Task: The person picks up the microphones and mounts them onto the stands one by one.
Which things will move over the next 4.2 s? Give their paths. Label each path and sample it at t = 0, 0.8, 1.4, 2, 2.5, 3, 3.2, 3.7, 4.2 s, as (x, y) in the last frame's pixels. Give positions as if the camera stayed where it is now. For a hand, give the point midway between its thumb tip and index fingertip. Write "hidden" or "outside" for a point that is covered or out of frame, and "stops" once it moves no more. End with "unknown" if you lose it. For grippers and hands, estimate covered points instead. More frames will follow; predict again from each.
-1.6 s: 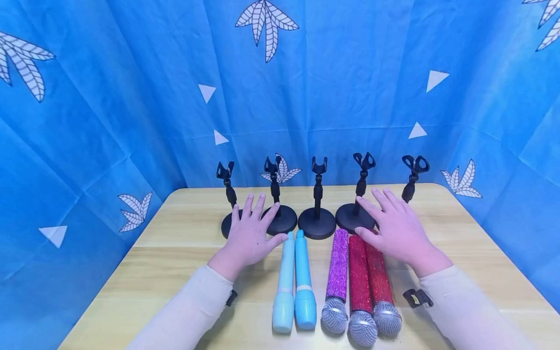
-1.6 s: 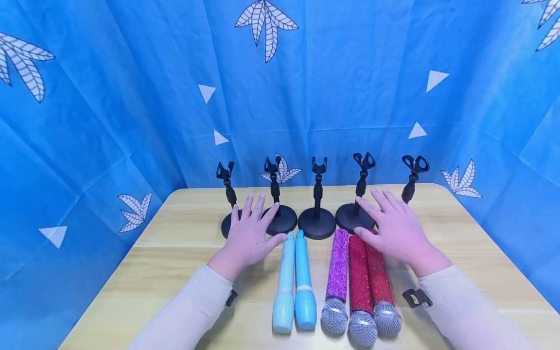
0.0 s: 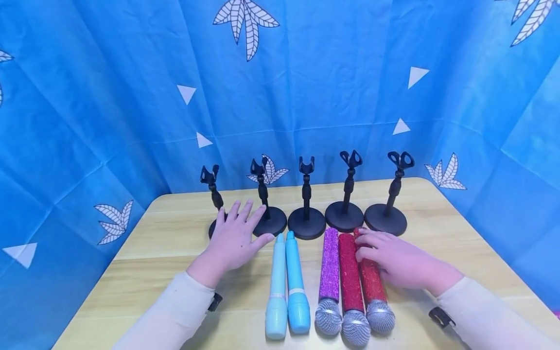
red glitter microphone: (372, 281) (386, 258) (433, 216) (449, 195) (443, 191) (439, 191) (438, 190) (441, 184) (444, 173)
black microphone stand: (393, 193) (393, 193) (393, 193) (393, 193) (393, 193) (393, 191) (394, 194) (393, 204) (392, 215)
right hand: (366, 263) (383, 245) (418, 216) (431, 208) (428, 198) (424, 196) (422, 196) (425, 190) (422, 180)

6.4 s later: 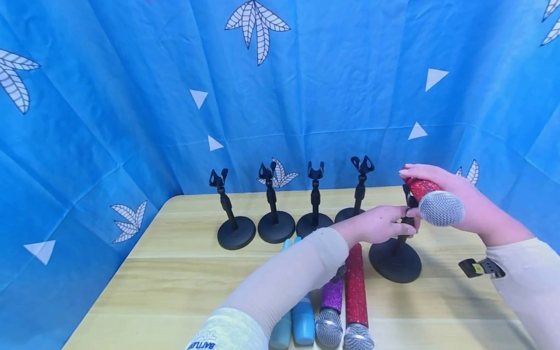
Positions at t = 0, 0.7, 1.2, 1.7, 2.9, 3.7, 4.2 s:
red glitter microphone: (429, 195) (422, 206) stops
right hand: (407, 198) (399, 212) (398, 211) (402, 213) (413, 201) unknown

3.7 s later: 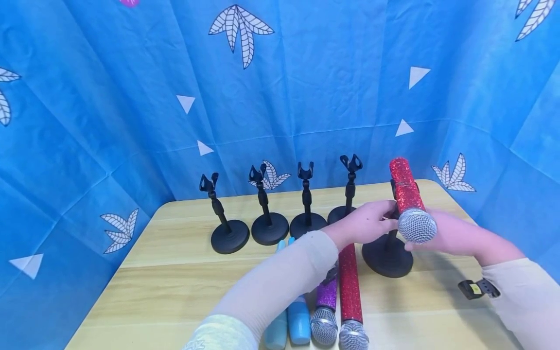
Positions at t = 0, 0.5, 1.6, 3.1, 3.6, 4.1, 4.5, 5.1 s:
red glitter microphone: (409, 199) (409, 199) (409, 199) (412, 199) (411, 199) (409, 193) (414, 183) (417, 176)
left hand: (402, 219) (400, 220) (399, 220) (403, 215) (401, 214) (399, 207) (400, 201) (402, 195)

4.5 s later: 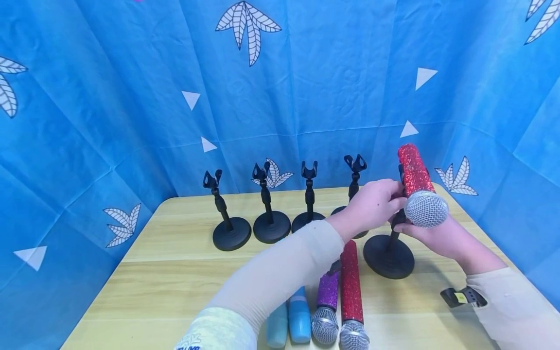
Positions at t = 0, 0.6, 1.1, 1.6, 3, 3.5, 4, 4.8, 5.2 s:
red glitter microphone: (419, 184) (422, 177) (422, 175) (423, 176) (424, 177) (423, 175) (426, 174) (427, 175) (432, 177)

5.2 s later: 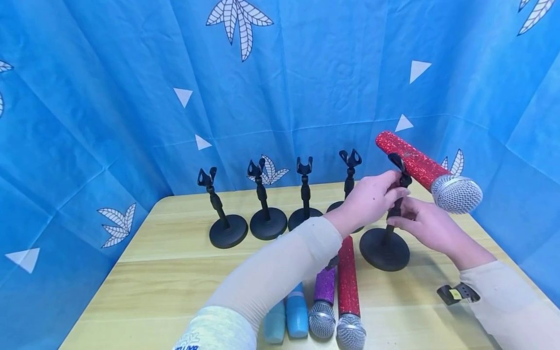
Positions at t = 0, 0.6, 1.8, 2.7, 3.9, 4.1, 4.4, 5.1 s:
red glitter microphone: (426, 171) (424, 171) (421, 153) (414, 135) stops
black microphone stand: (394, 215) (396, 216) (397, 198) (394, 181) stops
left hand: (404, 192) (394, 209) (383, 253) (381, 228) (345, 211) (331, 214) (317, 213) (332, 202)
right hand: (391, 220) (389, 226) (391, 249) (386, 224) (358, 245) (346, 260) (339, 266) (338, 271)

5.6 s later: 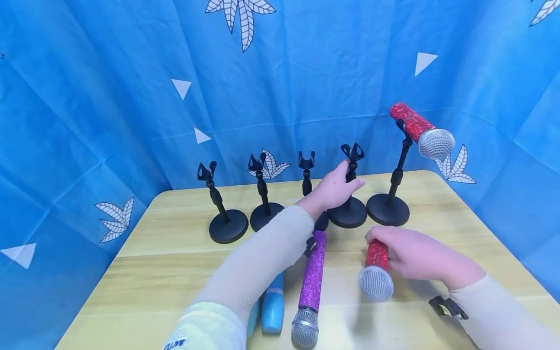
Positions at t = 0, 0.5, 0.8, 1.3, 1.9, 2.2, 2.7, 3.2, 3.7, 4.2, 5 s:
red glitter microphone: (377, 264) (405, 217) (405, 208) (394, 195) (387, 164) (373, 160) (364, 167) (362, 164) (357, 168) (359, 182) (362, 170)
black microphone stand: (350, 185) (352, 187) (354, 198) (352, 214) (349, 224) stops
left hand: (353, 168) (357, 175) (359, 187) (359, 207) (356, 219) stops
right hand: (371, 253) (396, 233) (396, 221) (381, 202) (361, 171) (350, 166) (339, 180) (340, 186) stops

